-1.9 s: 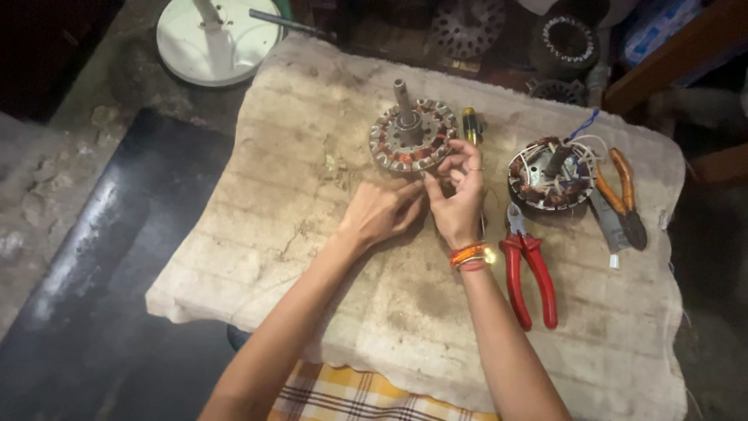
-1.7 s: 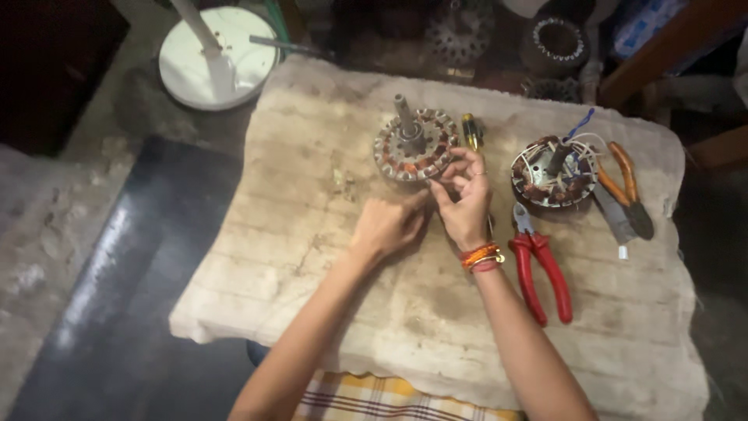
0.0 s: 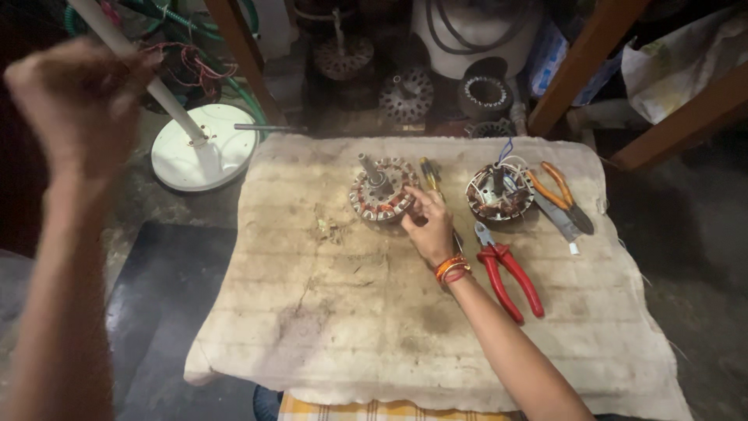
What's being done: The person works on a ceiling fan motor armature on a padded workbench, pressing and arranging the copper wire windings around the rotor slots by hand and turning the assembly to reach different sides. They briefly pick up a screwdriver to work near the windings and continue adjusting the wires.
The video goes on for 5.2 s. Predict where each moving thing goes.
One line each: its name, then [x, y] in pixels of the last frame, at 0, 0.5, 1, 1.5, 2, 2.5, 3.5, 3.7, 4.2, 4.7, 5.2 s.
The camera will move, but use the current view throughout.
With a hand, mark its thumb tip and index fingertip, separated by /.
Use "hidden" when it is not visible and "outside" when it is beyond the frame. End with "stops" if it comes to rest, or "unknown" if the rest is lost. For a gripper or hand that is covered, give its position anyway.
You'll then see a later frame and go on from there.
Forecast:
thin copper wire strand: hidden [401, 297] [409, 266] [415, 238] [423, 219] [432, 216] [426, 199] [428, 199] [434, 200] [440, 204] [436, 199]
left hand: [136, 83]/[143, 75] [398, 291]/[396, 288] [317, 171]/[315, 162] [412, 254]/[422, 260] [406, 220]/[417, 195] [403, 226]/[413, 199] [406, 227]/[426, 194] [406, 228]/[426, 189] [401, 223]/[423, 189] [402, 222]/[416, 189] [405, 220]/[413, 189]
right hand: [407, 215]/[407, 186] [408, 215]/[408, 187] [411, 215]/[425, 180] [418, 215]/[434, 181] [427, 214]/[437, 188] [450, 200]/[458, 178] [442, 201]/[456, 169] [446, 202]/[457, 173] [439, 206]/[454, 176] [449, 199]/[457, 179] [453, 194]/[446, 179]

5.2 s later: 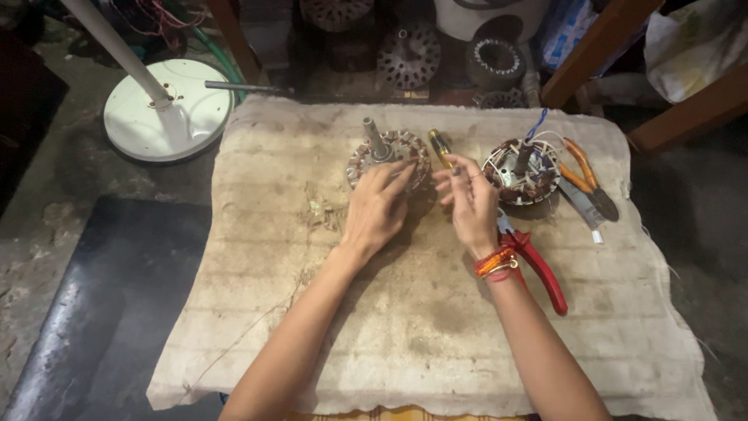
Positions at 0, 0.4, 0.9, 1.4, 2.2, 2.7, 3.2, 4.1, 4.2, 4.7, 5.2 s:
thin copper wire strand: [435, 177] [433, 179] [418, 197] [431, 184] [428, 175] [424, 183] [418, 196] [418, 194] [418, 194] [429, 191] [440, 180]
right hand: [454, 172]/[447, 154] [443, 180]/[440, 164] [423, 201]/[417, 192] [435, 189]/[431, 178] [447, 166]/[452, 152] [440, 180]/[448, 141] [423, 196]/[424, 165] [424, 195]/[442, 195] [423, 195]/[447, 192] [430, 189]/[454, 181] [451, 171]/[469, 165]

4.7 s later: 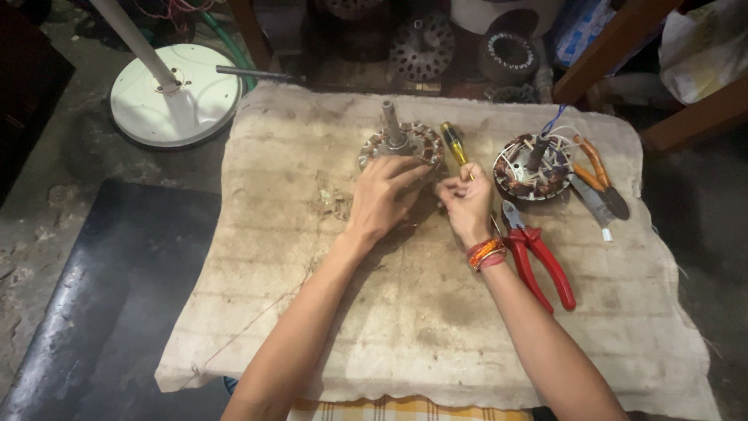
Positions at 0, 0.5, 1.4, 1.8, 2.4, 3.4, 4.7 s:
thin copper wire strand: [435, 186] [446, 175] [440, 171] [414, 193] [448, 194] [436, 185] [443, 173]
right hand: [436, 184]/[460, 176] [458, 167]/[476, 160] [454, 183]/[463, 167] [421, 198]/[426, 196] [473, 208]/[468, 187] [437, 188]/[456, 173] [457, 177]/[466, 160]

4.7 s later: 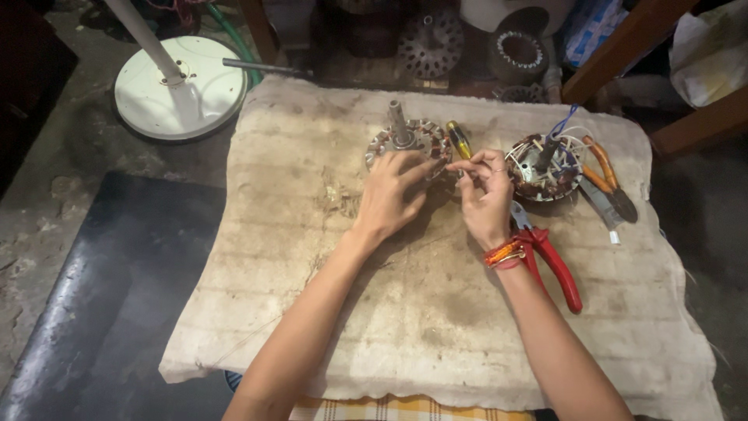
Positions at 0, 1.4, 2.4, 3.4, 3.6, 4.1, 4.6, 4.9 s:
thin copper wire strand: [448, 172] [434, 185] [434, 187] [449, 171] [448, 172] [433, 184] stops
right hand: [462, 176]/[472, 159] [441, 185]/[455, 180] [440, 187]/[450, 182] [466, 168]/[478, 157] [462, 173]/[478, 155] [440, 187]/[446, 162] [442, 185]/[450, 175] [440, 189]/[447, 181]

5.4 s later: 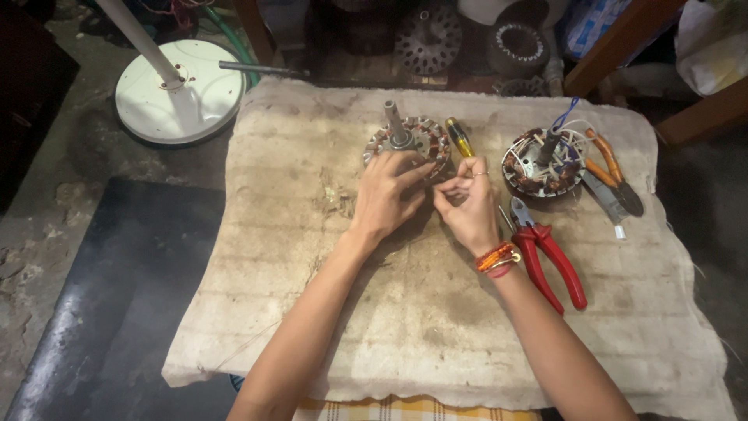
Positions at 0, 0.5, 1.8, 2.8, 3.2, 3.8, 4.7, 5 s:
thin copper wire strand: [432, 187] [442, 180] [457, 172] [448, 170] [447, 171] [442, 180] [434, 187] [433, 190]
left hand: [421, 195]/[430, 164] [422, 195]/[432, 164] [421, 189]/[434, 162] [422, 192]/[434, 163] [419, 193]/[434, 148] [417, 193]/[438, 151] [423, 193]/[436, 160] [423, 194]/[436, 161]
right hand: [437, 189]/[456, 173] [447, 184]/[467, 167] [471, 169]/[486, 145] [463, 172]/[473, 159] [458, 174]/[466, 153] [444, 187]/[456, 146] [438, 189]/[456, 164] [439, 191]/[457, 165]

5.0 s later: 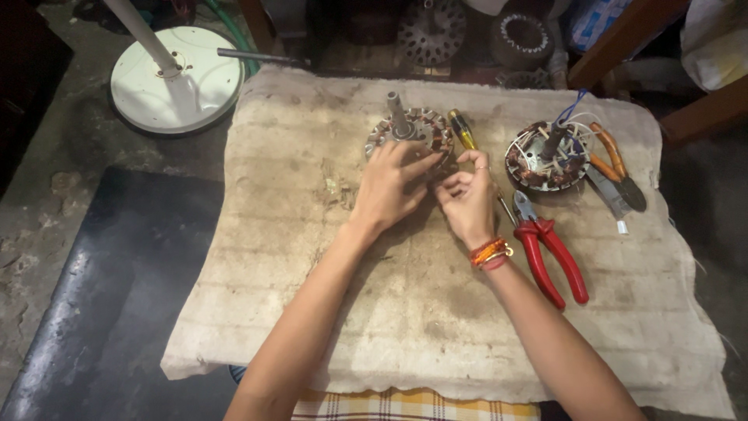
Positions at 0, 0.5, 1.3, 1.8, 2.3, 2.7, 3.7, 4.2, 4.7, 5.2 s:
yellow and black screwdriver: [471, 147] [471, 147] [471, 147] [471, 147] [471, 147] [471, 147] [471, 147] [475, 150] [565, 149] [555, 168]
thin copper wire strand: [434, 184] [457, 166] [460, 166] [456, 161] [450, 153] [445, 143] hidden hidden hidden hidden
left hand: [423, 188]/[437, 154] [423, 188]/[438, 154] [420, 189]/[437, 156] [418, 187]/[437, 155] [417, 187]/[436, 155] [416, 187]/[436, 133] [418, 184]/[434, 162] [420, 183]/[424, 157] stops
right hand: [439, 184]/[458, 158] [464, 164]/[487, 141] [475, 163]/[481, 127] [471, 156]/[481, 139] [478, 155]/[471, 144] [461, 158]/[460, 137] [476, 162]/[487, 133] [489, 181]/[500, 141] [507, 157]/[548, 128] [496, 161]/[519, 150]

